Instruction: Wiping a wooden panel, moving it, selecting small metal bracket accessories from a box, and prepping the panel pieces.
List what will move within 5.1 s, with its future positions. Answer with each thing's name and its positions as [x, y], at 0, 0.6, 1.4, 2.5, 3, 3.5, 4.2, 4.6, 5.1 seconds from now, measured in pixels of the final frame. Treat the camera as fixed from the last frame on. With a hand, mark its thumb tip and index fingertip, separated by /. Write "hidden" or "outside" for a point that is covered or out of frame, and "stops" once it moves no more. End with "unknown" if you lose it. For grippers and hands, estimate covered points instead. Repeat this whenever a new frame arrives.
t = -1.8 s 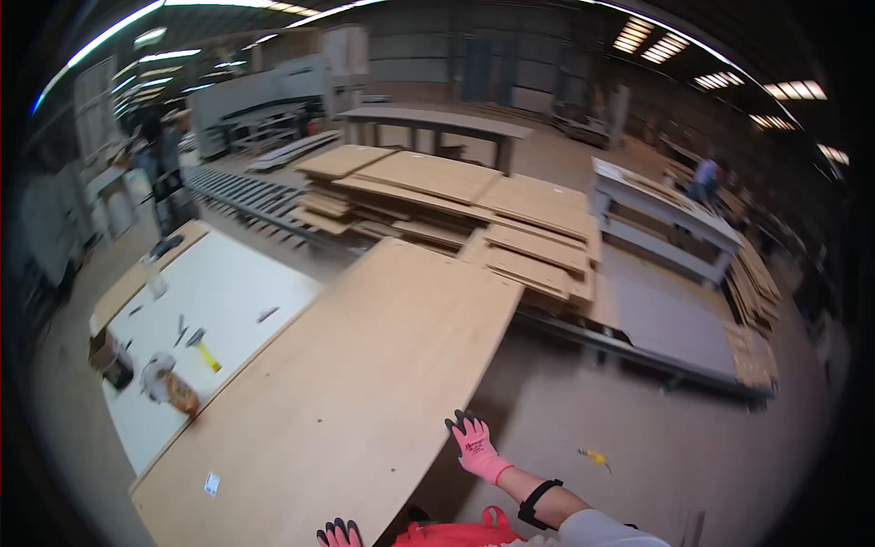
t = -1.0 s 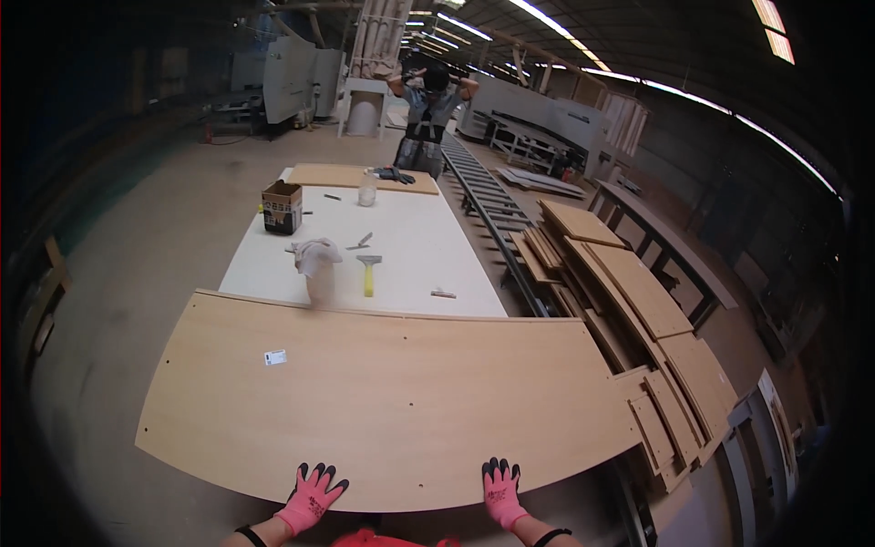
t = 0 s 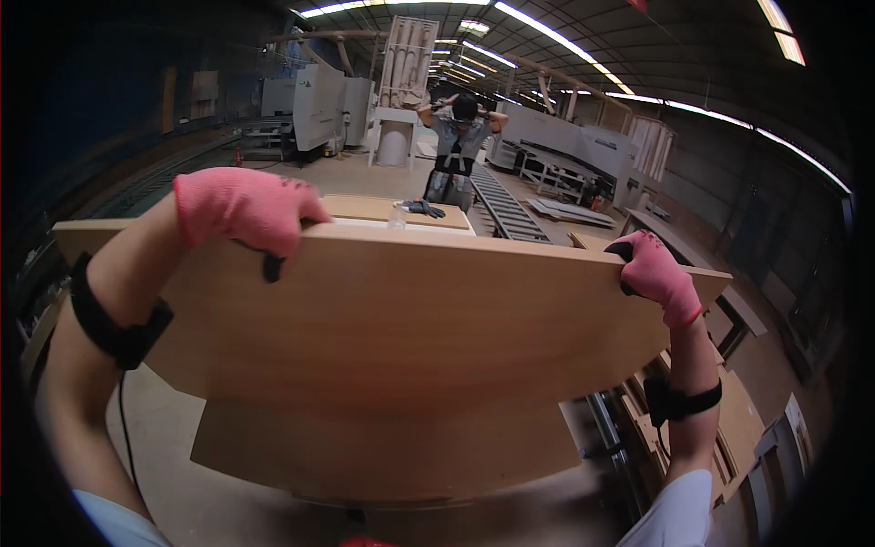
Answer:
large light wooden panel: [410, 328] [371, 325] [360, 348] [361, 462] [365, 483] [386, 489] [381, 473] stops
left hand: [278, 274]/[318, 251] [154, 377]/[151, 382] [163, 374]/[156, 378] [157, 474]/[145, 472] [158, 519]/[144, 514] [155, 520]/[139, 511] unknown
right hand: [624, 270]/[609, 257] [549, 208]/[550, 195] [494, 206]/[502, 218] [465, 340]/[479, 355] [456, 362]/[469, 375] [441, 459]/[447, 438] [414, 450]/[428, 431] [408, 446]/[422, 428] [386, 401]/[402, 370]

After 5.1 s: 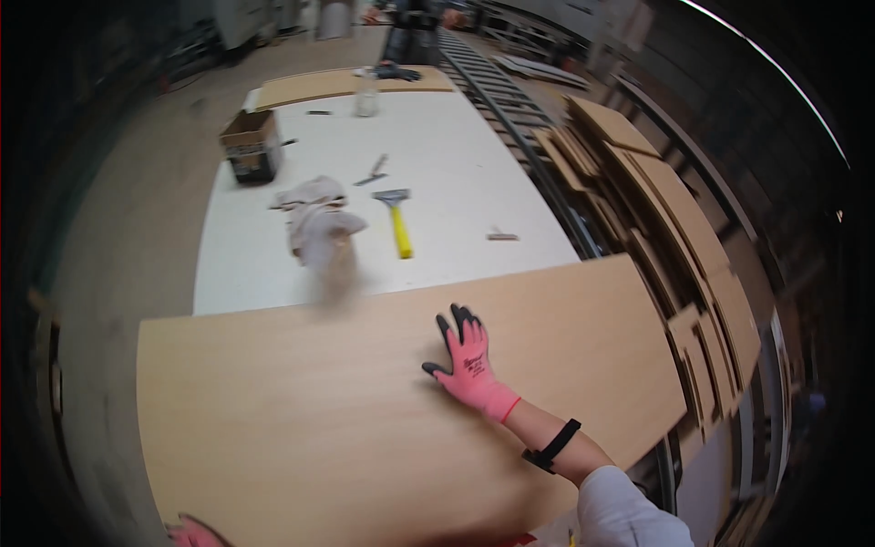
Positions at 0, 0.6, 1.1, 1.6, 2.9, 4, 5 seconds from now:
off-white wiping rag: [323, 232] [337, 198] [389, 324] [396, 413] [346, 487] [547, 435] [542, 437]
plastic bottle with orange label: [334, 269] [334, 269] [334, 269] [334, 269] [318, 252] [505, 440] [460, 383]
left hand: [183, 513]/[170, 519] [313, 386]/[277, 363] [399, 379]/[386, 350] [370, 423]/[383, 412] [312, 259]/[297, 250] [490, 454]/[483, 424] [444, 405]/[446, 357]
right hand: [430, 365]/[443, 317] [345, 206]/[342, 195] [453, 322]/[410, 303] [411, 422]/[398, 376] [360, 449]/[347, 435] [579, 428]/[547, 415] [540, 435]/[510, 420]

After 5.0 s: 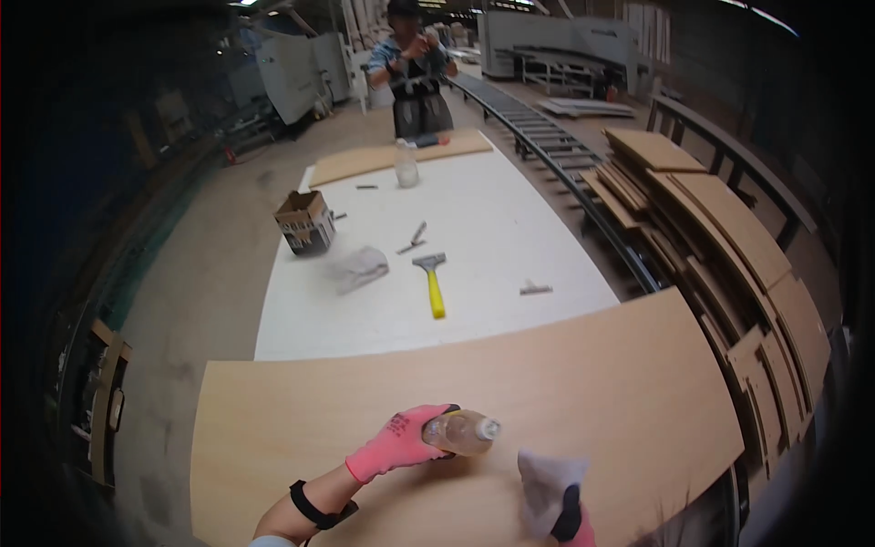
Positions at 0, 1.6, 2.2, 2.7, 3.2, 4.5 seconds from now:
off-white wiping rag: [550, 490] hidden [735, 424] [730, 432] [712, 454] [586, 327]
plastic bottle with orange label: [461, 432] [354, 309] stops
left hand: [445, 451]/[450, 407] [419, 420]/[385, 398] [491, 448]/[463, 433] [470, 455]/[452, 437] [458, 455]/[451, 438] [469, 458]/[456, 440]
right hand: [546, 487]/[523, 471] [689, 470]/[709, 455] [725, 436]/[743, 424] [721, 446]/[735, 442] [696, 469]/[710, 458] [584, 336]/[586, 317]

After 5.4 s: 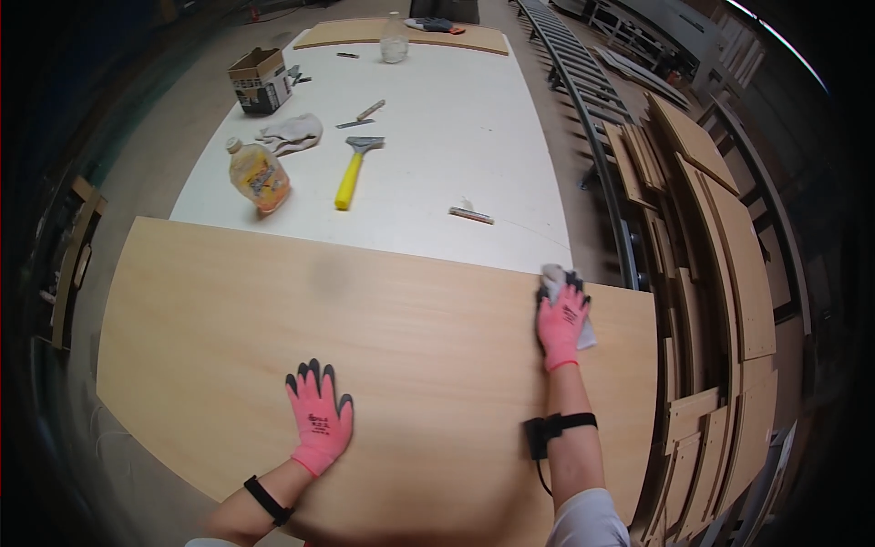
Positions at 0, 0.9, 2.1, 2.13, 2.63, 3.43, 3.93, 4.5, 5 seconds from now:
off-white wiping rag: [563, 298] [477, 303] [144, 228] [135, 241] [125, 294] [122, 287] [170, 225] [162, 205] [115, 390]
left hand: [348, 403]/[325, 370] [142, 355]/[132, 339] [122, 380]/[127, 392] [121, 380]/[126, 393] [120, 401]/[126, 409] [126, 404]/[134, 414] [113, 386]/[122, 389] [124, 383]/[132, 387] [139, 400]/[142, 392]
right hand: [544, 302]/[566, 286] [455, 307]/[486, 292] [138, 244]/[146, 226] [129, 257]/[135, 239] [121, 312]/[124, 293] [121, 305]/[121, 288] [166, 242]/[174, 221] [159, 222]/[162, 204] [117, 404]/[111, 388]

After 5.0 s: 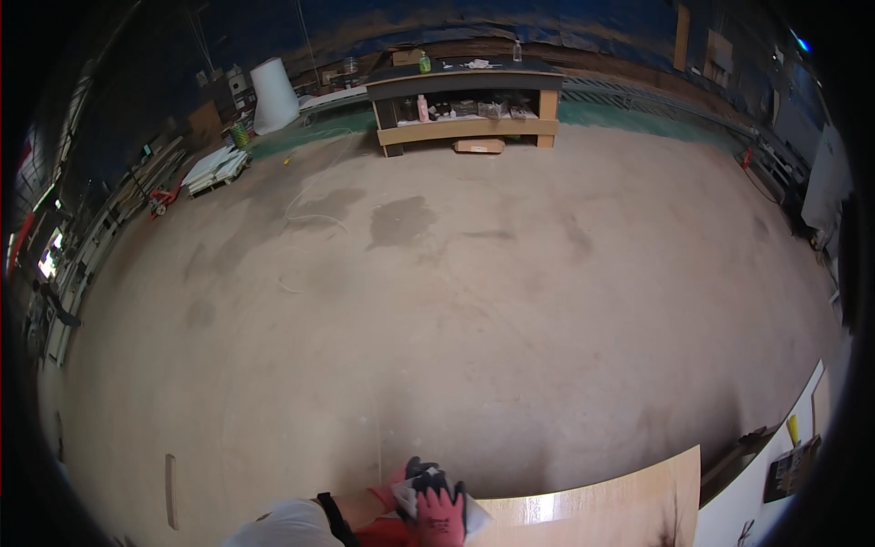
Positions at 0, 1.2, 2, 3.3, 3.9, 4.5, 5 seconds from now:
off-white wiping rag: [437, 501] hidden outside outside hidden [330, 484] [457, 514]
left hand: [431, 492]/[440, 479] [373, 470]/[381, 478] [446, 464]/[458, 473] [447, 460]/[456, 473] [373, 416]/[370, 430] [412, 398]/[413, 413] [449, 490]/[466, 497]
right hand: [418, 513]/[433, 486] outside/[421, 538] outside outside unknown

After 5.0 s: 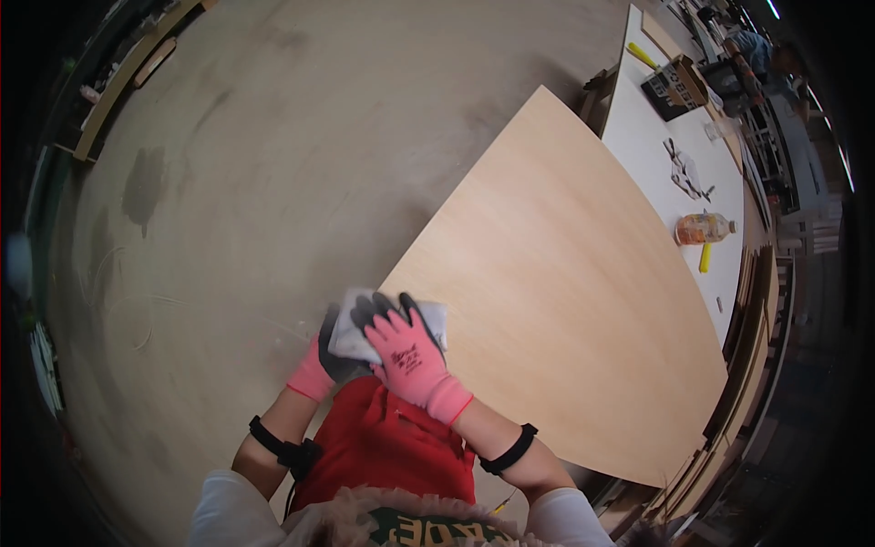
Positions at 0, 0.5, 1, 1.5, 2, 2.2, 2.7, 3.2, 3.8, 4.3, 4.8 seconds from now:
off-white wiping rag: [380, 325] [358, 323] [367, 293] [381, 267] [387, 263] [483, 134] [335, 362] [404, 366] [391, 299] [391, 316] [505, 111]
left hand: [346, 315]/[372, 303] [339, 333]/[357, 303] [318, 318]/[358, 303] [345, 336]/[355, 314] [337, 323]/[371, 306] [330, 325]/[370, 308] [333, 357]/[356, 332] [337, 322]/[361, 300] [352, 329]/[364, 300] [371, 342]/[357, 314] [303, 321]/[340, 307]
right hand: [374, 364]/[368, 322] [334, 361]/[332, 322] [342, 324]/[338, 290] [397, 316]/[392, 273] [415, 293]/[407, 250] [481, 171]/[488, 142] [367, 390]/[353, 361] [427, 398]/[401, 366] [407, 340]/[393, 297] [407, 357]/[395, 315] [504, 131]/[514, 108]

